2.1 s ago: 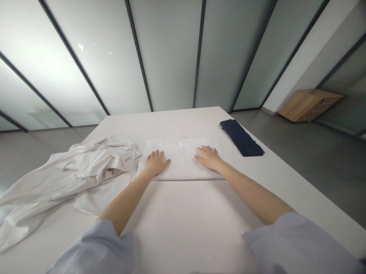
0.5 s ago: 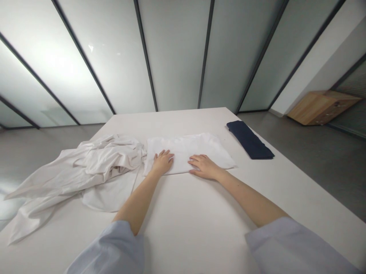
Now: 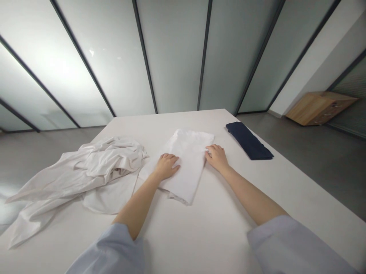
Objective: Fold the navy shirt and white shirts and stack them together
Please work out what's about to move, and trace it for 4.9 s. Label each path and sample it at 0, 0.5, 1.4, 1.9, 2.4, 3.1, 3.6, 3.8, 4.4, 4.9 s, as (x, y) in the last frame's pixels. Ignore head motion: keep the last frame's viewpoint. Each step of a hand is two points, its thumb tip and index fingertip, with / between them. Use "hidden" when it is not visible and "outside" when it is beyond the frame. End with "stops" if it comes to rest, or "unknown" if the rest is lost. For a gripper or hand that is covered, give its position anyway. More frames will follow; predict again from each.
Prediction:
white shirt: (186, 161) (185, 162) (188, 164) (188, 166) (188, 167) (186, 160) (187, 119) (184, 153) stops
left hand: (179, 165)/(179, 159) (186, 171)/(183, 160) (174, 155)/(170, 148) (170, 152)/(170, 146) (173, 160)/(171, 149) (167, 145)/(169, 143) (163, 132)/(167, 125) (166, 166)/(169, 162) (165, 167)/(171, 157) (167, 159)/(169, 157)
right hand: (206, 152)/(204, 149) (201, 157)/(199, 152) (204, 152)/(204, 148) (207, 157)/(203, 148) (207, 158)/(201, 149) (208, 144)/(205, 142) (213, 129)/(208, 122) (209, 164)/(203, 161) (206, 165)/(199, 158) (206, 160)/(203, 158)

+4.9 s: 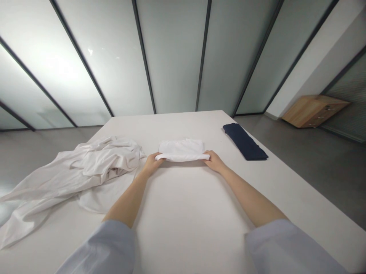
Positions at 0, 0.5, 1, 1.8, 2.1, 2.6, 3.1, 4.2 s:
left hand: (165, 159)/(166, 157) (165, 165)/(170, 159) (164, 156)/(167, 154) (162, 155)/(161, 159) (160, 155)/(156, 147) (178, 167)/(177, 155) (178, 168)/(175, 155) (165, 159)/(158, 148)
right hand: (203, 160)/(200, 159) (204, 160)/(201, 157) (204, 155)/(202, 158) (202, 153)/(203, 152) (205, 152)/(206, 146) (192, 162)/(191, 153) (192, 162)/(192, 153) (198, 160)/(199, 150)

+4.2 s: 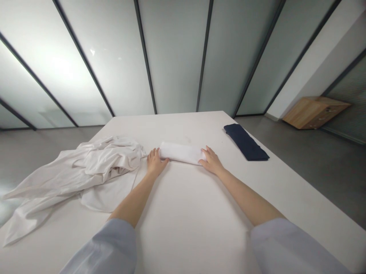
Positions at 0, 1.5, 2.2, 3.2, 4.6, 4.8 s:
white shirt: (181, 153) (211, 151) (245, 135) (247, 138) stops
left hand: (166, 158)/(159, 148) (165, 154)/(159, 150) (162, 155)/(158, 150) (166, 160)/(165, 156) stops
right hand: (199, 160)/(200, 150) (213, 152)/(213, 150) (246, 127)/(254, 131) (199, 155)/(198, 152) (200, 157)/(199, 155) (200, 157)/(199, 155)

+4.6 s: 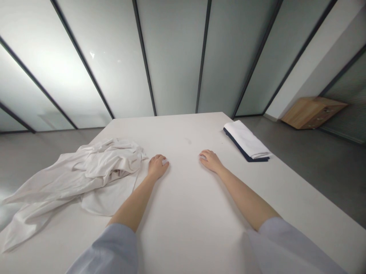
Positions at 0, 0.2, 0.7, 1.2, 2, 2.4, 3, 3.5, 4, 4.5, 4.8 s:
white shirt: (112, 160) (112, 160) (112, 160) (110, 159) (185, 146) (186, 146) (186, 151) (188, 155) (187, 158) stops
left hand: (167, 163)/(166, 159) (166, 163)/(165, 159) (160, 161)/(157, 152) (111, 155)/(109, 155) (181, 161)/(178, 154) (184, 170)/(179, 158) (165, 156)/(165, 155) (194, 176)/(185, 165) (171, 157)/(169, 158) (186, 170)/(180, 162) (173, 160)/(172, 153)
right hand: (201, 159)/(199, 157) (201, 158)/(199, 156) (201, 158)/(199, 156) (200, 158)/(199, 156) (214, 148)/(215, 143) (205, 155)/(206, 149) (182, 175)/(184, 177) (206, 152)/(205, 148) (189, 168)/(193, 170) (199, 155)/(198, 151) (198, 163)/(203, 161)

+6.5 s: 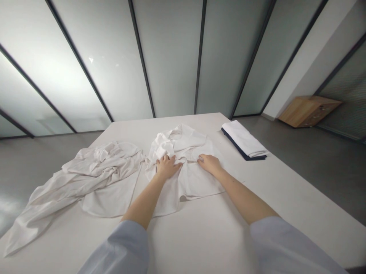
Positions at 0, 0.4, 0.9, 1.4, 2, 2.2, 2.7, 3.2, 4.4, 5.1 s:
white shirt: (184, 164) (183, 164) (184, 165) (180, 165) (180, 165) (180, 165) (181, 170) (189, 171) (185, 184) (185, 183)
left hand: (181, 164)/(174, 157) (172, 163)/(173, 157) (182, 167)/(179, 165) (149, 145)/(153, 148) (162, 151)/(162, 147) (167, 158)/(166, 155) (167, 156)/(169, 158) (172, 164)/(170, 156) (164, 158)/(157, 151) (174, 150)/(172, 143)
right hand: (199, 160)/(199, 160) (201, 157)/(200, 157) (186, 170)/(179, 165) (198, 159)/(194, 155) (196, 161)/(191, 155) (194, 165)/(189, 156) (192, 157)/(189, 159) unknown

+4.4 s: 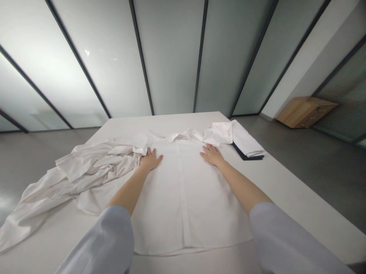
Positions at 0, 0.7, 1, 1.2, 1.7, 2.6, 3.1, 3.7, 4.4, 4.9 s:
left hand: (162, 156)/(155, 149) (172, 149)/(170, 141) (171, 136)/(169, 129) (175, 151)/(172, 143) (175, 151)/(169, 145) (157, 177)/(156, 168) (173, 154)/(169, 149) stops
right hand: (201, 154)/(203, 147) (190, 146)/(188, 140) (188, 136)/(187, 129) (186, 151)/(185, 142) (189, 151)/(192, 145) (193, 149)/(194, 146) (194, 153)/(194, 149) (221, 139)/(221, 136) (214, 143)/(218, 143) (219, 131)/(218, 132)

